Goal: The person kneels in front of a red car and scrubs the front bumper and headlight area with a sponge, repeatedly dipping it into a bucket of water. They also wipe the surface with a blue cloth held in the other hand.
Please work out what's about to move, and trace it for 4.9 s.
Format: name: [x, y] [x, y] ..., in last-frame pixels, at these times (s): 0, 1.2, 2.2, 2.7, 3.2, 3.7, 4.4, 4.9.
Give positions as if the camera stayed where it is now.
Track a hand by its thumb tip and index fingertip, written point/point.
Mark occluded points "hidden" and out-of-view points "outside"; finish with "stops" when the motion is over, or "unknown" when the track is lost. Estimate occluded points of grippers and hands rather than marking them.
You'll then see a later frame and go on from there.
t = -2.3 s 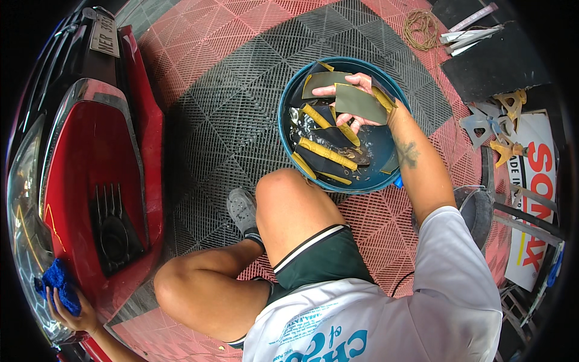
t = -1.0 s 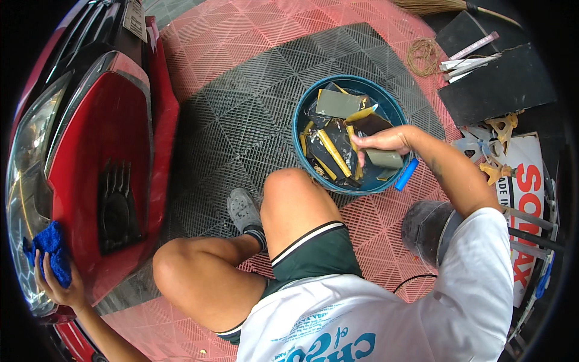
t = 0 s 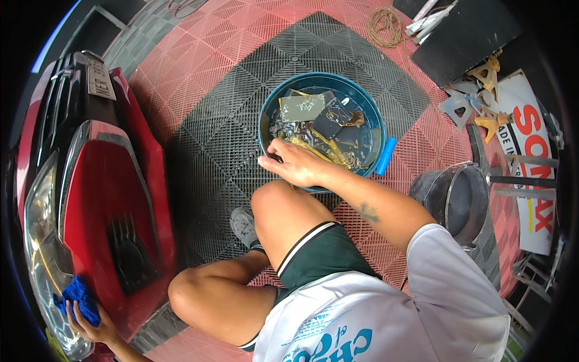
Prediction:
blue microfiber cloth: [79, 300] [80, 302] [338, 145] [333, 147] [311, 130] [56, 199] [43, 291] [41, 292]
grey-green sandpaper sheet: [301, 108] [330, 99] [322, 109] [328, 111] [330, 104] [332, 97] [147, 213] [57, 267]
black and yellow sandpaper piece: hidden hidden hidden hidden [297, 96] [21, 198] [52, 275] [82, 276]
left hand: [85, 301]/[72, 300] [85, 303]/[71, 301] [324, 157]/[330, 140] [332, 170]/[325, 140] [315, 120]/[306, 112] [39, 193]/[44, 175] unknown
right hand: [261, 160]/[274, 152] [333, 98]/[323, 94] [335, 106]/[324, 104] [333, 109]/[329, 104] [335, 105]/[334, 102] [337, 102]/[325, 91] [139, 202]/[140, 190] [61, 280]/[44, 251]

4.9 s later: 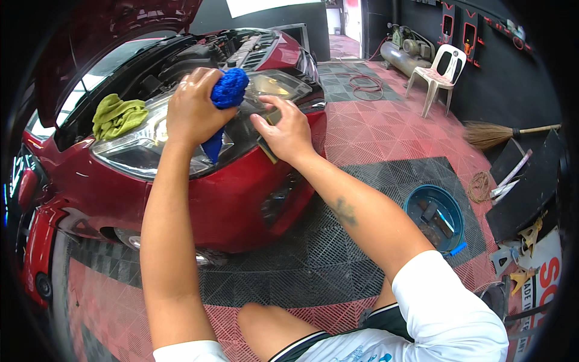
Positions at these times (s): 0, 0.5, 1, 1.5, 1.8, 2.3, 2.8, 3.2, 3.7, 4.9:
blue microfiber cloth: [227, 93] [223, 94] [220, 96] [220, 97] [222, 98] [229, 100] [228, 104] [229, 104] [231, 102] [217, 109]
grey-green sandpaper sheet: [272, 118] [316, 170] [380, 198] [421, 217] [437, 225] [279, 138] [264, 150] [273, 146] [282, 119] [297, 132]
black and yellow sandpaper piece: [267, 149] [286, 161] [410, 179] hidden hidden hidden hidden hidden hidden hidden
left hand: [228, 104]/[222, 77] [226, 102]/[216, 73] [223, 104]/[215, 76] [224, 105]/[219, 76] [224, 107]/[219, 79] [236, 107]/[226, 84] [233, 113]/[224, 86] [232, 114]/[222, 91] [233, 113]/[224, 85] [220, 116]/[213, 90]
right hand: [249, 124]/[263, 99] [298, 173]/[309, 147] [415, 186]/[417, 181] [430, 235]/[434, 230] [438, 220]/[434, 220] [284, 163]/[284, 142] [261, 176]/[272, 149] [265, 169]/[277, 143] [278, 148]/[284, 125] [281, 144]/[289, 126]

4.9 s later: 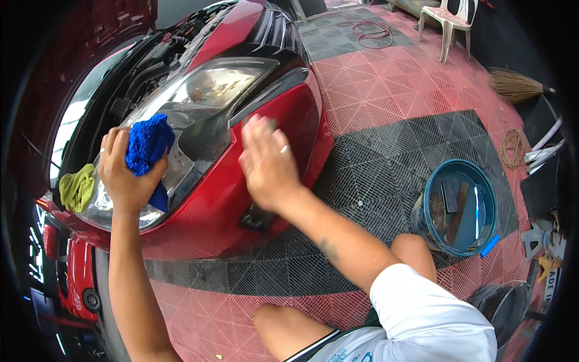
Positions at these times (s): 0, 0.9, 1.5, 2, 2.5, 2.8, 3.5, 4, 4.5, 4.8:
grey-green sandpaper sheet: [269, 125] [281, 121] [288, 118] [316, 86] [280, 124] [312, 95] [313, 104] [307, 124] [315, 119] [320, 119]
right hand: [249, 147]/[257, 119] [269, 119]/[283, 97] [270, 142]/[291, 121] [301, 101]/[315, 92] [270, 140]/[290, 117] [299, 109]/[313, 99] [299, 124]/[315, 106] [296, 142]/[308, 121] [302, 133]/[316, 117] [308, 132]/[317, 116]

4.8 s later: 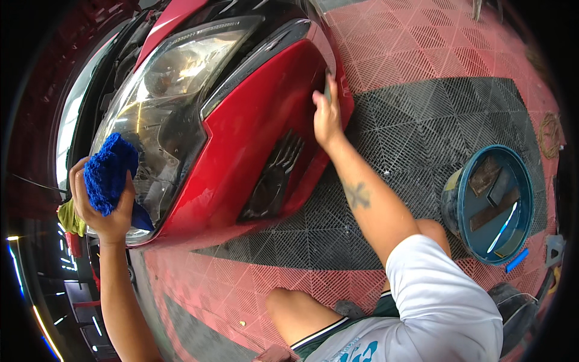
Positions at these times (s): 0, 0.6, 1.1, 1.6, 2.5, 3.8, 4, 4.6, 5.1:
blue microfiber cloth: [110, 175] [110, 174] [105, 180] [93, 183] [105, 175] [173, 66] [169, 70] [174, 59] [175, 54]
grey-green sandpaper sheet: [327, 84] [332, 95] [312, 138] [294, 104] [492, 183] [506, 188] [437, 105] [270, 125] [289, 92]
left hand: [123, 172]/[97, 162] [122, 172]/[96, 162] [116, 178]/[91, 165] [104, 181]/[83, 168] [120, 167]/[65, 162] [180, 84]/[165, 57] [176, 86]/[160, 53] [180, 70]/[164, 40] [182, 66]/[164, 37]
right hand: [313, 101]/[324, 79] [327, 106]/[336, 89] [302, 160]/[312, 131] [297, 153]/[287, 122] [504, 180]/[504, 172] [502, 189]/[508, 182] [431, 131]/[442, 108] [263, 142]/[286, 116] [278, 111]/[302, 90]

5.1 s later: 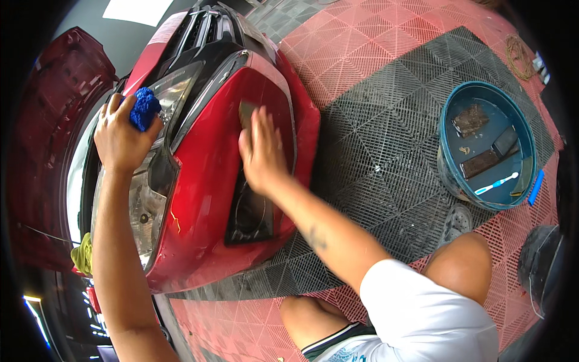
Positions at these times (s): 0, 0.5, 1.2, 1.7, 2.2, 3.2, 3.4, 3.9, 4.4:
grey-green sandpaper sheet: [247, 117] [254, 79] [263, 82] [258, 122] [277, 92] [271, 157] [288, 106] [279, 112] [284, 162]
right hand: [241, 135]/[259, 112] [246, 104]/[262, 83] [253, 108]/[266, 87] [252, 138]/[267, 111] [269, 113]/[282, 92] [269, 171]/[280, 145] [278, 122]/[290, 104] [273, 125]/[285, 105] [281, 177]/[290, 148]

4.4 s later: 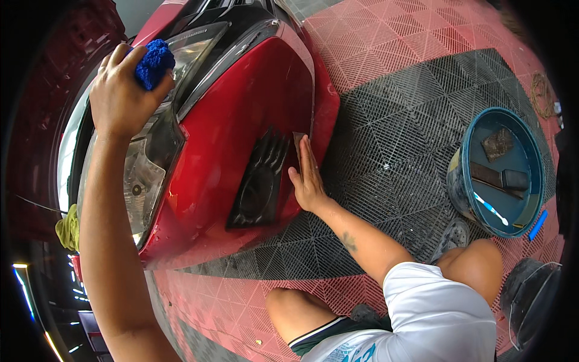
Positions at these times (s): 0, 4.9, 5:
blue microfiber cloth: [155, 63] [139, 65] [141, 65]
left hand: [163, 70]/[143, 47] [154, 71]/[129, 45] unknown
right hand: [293, 160]/[307, 130] [280, 187]/[289, 160] [274, 168]/[286, 141]

